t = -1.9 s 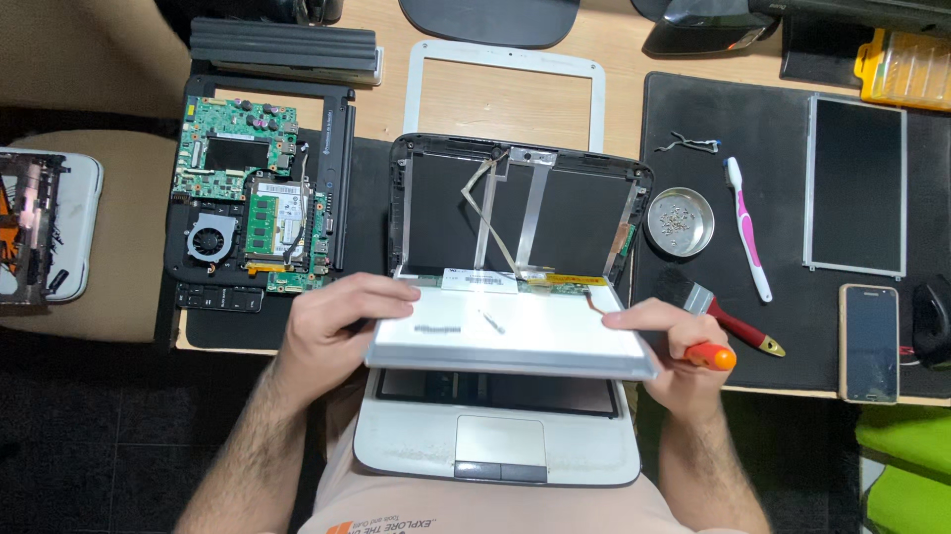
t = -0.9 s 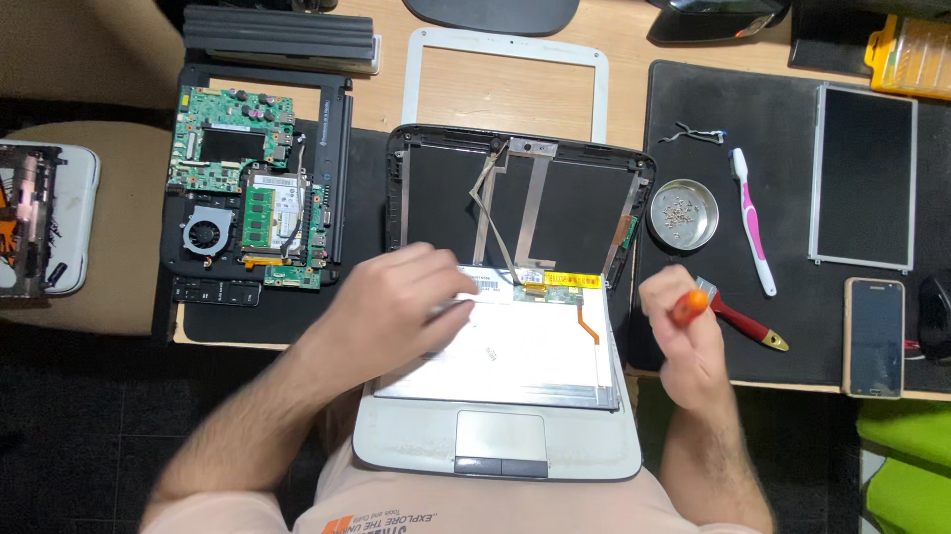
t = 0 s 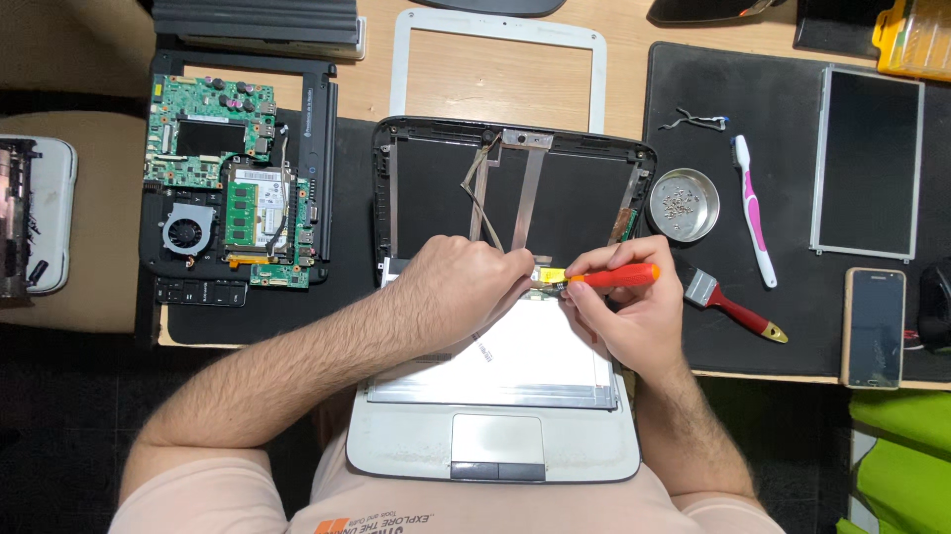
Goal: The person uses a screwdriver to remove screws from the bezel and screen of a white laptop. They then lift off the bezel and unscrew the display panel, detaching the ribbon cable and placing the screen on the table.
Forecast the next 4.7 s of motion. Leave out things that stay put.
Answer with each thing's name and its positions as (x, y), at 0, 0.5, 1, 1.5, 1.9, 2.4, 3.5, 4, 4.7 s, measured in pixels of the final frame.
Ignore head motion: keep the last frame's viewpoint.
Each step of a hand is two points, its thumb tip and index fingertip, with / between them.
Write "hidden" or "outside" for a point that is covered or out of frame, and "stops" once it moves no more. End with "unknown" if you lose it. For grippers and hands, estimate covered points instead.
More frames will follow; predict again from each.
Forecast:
silver-framed LCD panel: (495, 335) (495, 335) (495, 335) (496, 335) (500, 341) (522, 254) (475, 249) (487, 258) (529, 260)
orange-handled screwdriver: (606, 277) (606, 279) (615, 284) (659, 312) (638, 313) (662, 308) (625, 291) stops
pink and white toothbrush: (753, 212) (753, 212) (753, 212) (753, 212) (753, 212) (753, 212) (757, 211) (743, 204) (729, 207)
left hand: (519, 277)/(517, 275) (520, 276)/(519, 273) (528, 266)/(522, 263) (382, 276)/(400, 280) (391, 294)/(399, 290) (394, 256)/(413, 260) (361, 264)/(384, 265) (366, 267)/(390, 269) (398, 262)/(422, 267)
right hand: (572, 288)/(611, 260) (571, 288)/(609, 263) (577, 282)/(622, 271) (621, 292)/(616, 291) (606, 301)/(600, 297) (631, 305)/(628, 312) (757, 242)/(765, 220) (751, 234)/(750, 221) (669, 315)/(651, 263)

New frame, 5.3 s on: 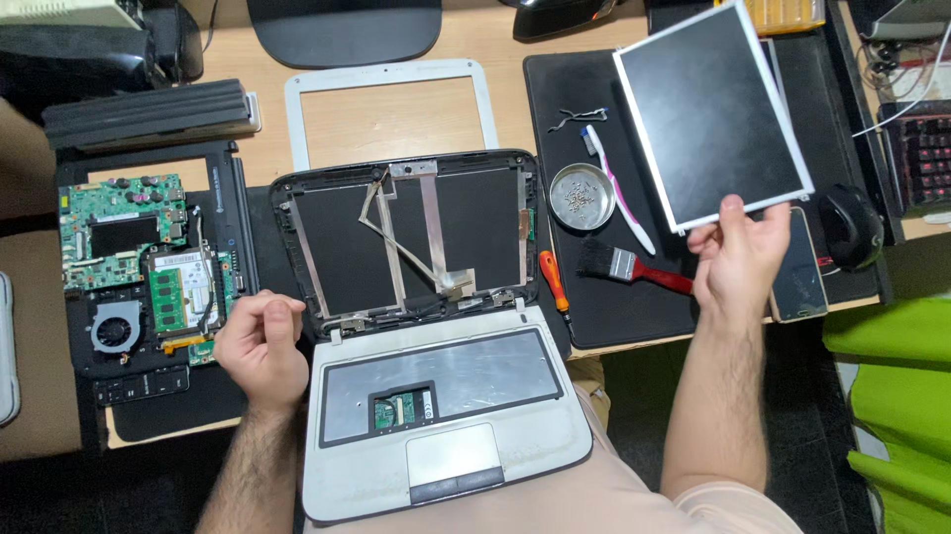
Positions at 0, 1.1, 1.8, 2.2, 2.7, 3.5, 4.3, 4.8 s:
silver-framed LCD panel: (710, 116) (674, 136) (655, 132) (655, 133) (645, 131) (644, 128) (636, 134) (636, 134)
pink and white toothbrush: (617, 191) (617, 191) (617, 191) (617, 191) (617, 191) (617, 191) (597, 189) (589, 193)
left hand: (274, 299)/(295, 309) (283, 296)/(304, 306) (284, 294)/(304, 306) (285, 289)/(306, 307) (287, 287)/(306, 306) (288, 286)/(307, 304) (289, 287)/(296, 292) (315, 336)/(287, 279)
right hand: (727, 195)/(747, 183) (697, 207)/(739, 179) (691, 200)/(718, 171) (621, 192)/(667, 148) (607, 194)/(647, 150) (613, 188)/(649, 147) (613, 228)/(620, 207) (539, 320)/(540, 259)

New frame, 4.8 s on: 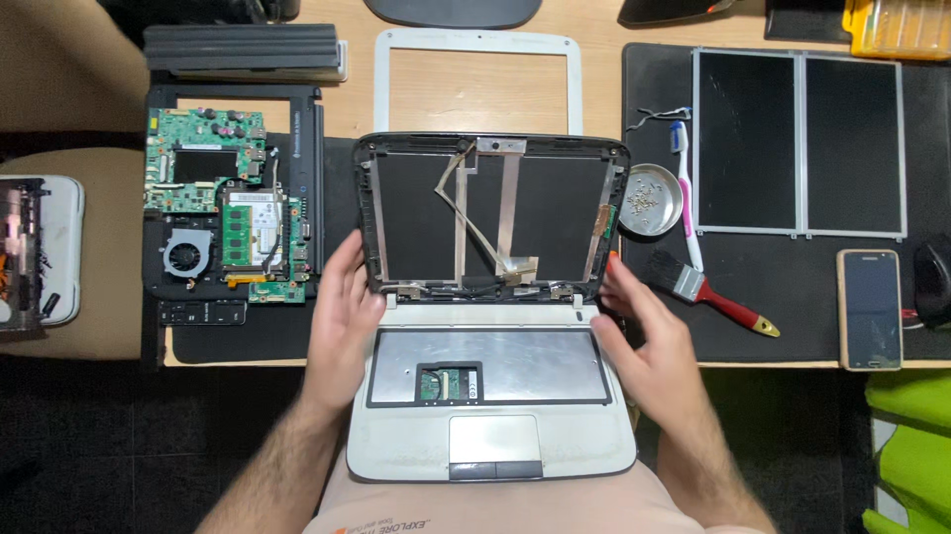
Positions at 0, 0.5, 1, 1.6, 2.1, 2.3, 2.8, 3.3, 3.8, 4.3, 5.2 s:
orange-handled screwdriver: (612, 260) (612, 260) (612, 260) (612, 260) (612, 260) (612, 260) (612, 260) (614, 271) (642, 277) (617, 273) (618, 279)
white laptop: (490, 303) (480, 251) (482, 238) (486, 239) (488, 234) (485, 233) (483, 227) stops
left hand: (382, 297)/(359, 235) (378, 299)/(347, 216) (398, 275)/(368, 209) (456, 290)/(396, 214) (473, 279)/(437, 214) (481, 284)/(441, 213) (489, 284)/(439, 195) (413, 270)/(390, 237) (406, 265)/(406, 266) (412, 268)/(412, 267) (414, 268)/(412, 268)
right hand: (600, 321)/(613, 259) (642, 334)/(624, 226) (569, 305)/(605, 218) (529, 304)/(581, 225) (496, 303)/(531, 228) (493, 290)/(531, 221) (482, 292)/(525, 207) (607, 262)/(615, 241) (643, 275)/(654, 253) (614, 276)/(632, 253) (612, 281)/(634, 260)

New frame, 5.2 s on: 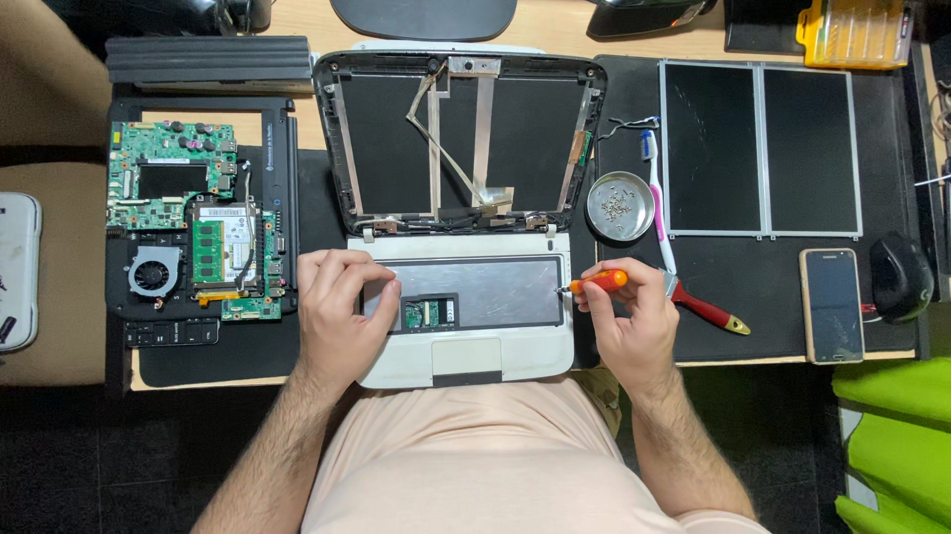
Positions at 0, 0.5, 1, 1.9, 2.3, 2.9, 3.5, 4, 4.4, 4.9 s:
right hand: (591, 285)/(611, 263) (587, 289)/(596, 261) (602, 282)/(599, 265) (592, 297)/(597, 265) (608, 273)/(597, 261) (605, 285)/(595, 255) (602, 268)/(601, 243) (601, 268)/(603, 248) (598, 269)/(599, 250) (586, 276)/(588, 247)

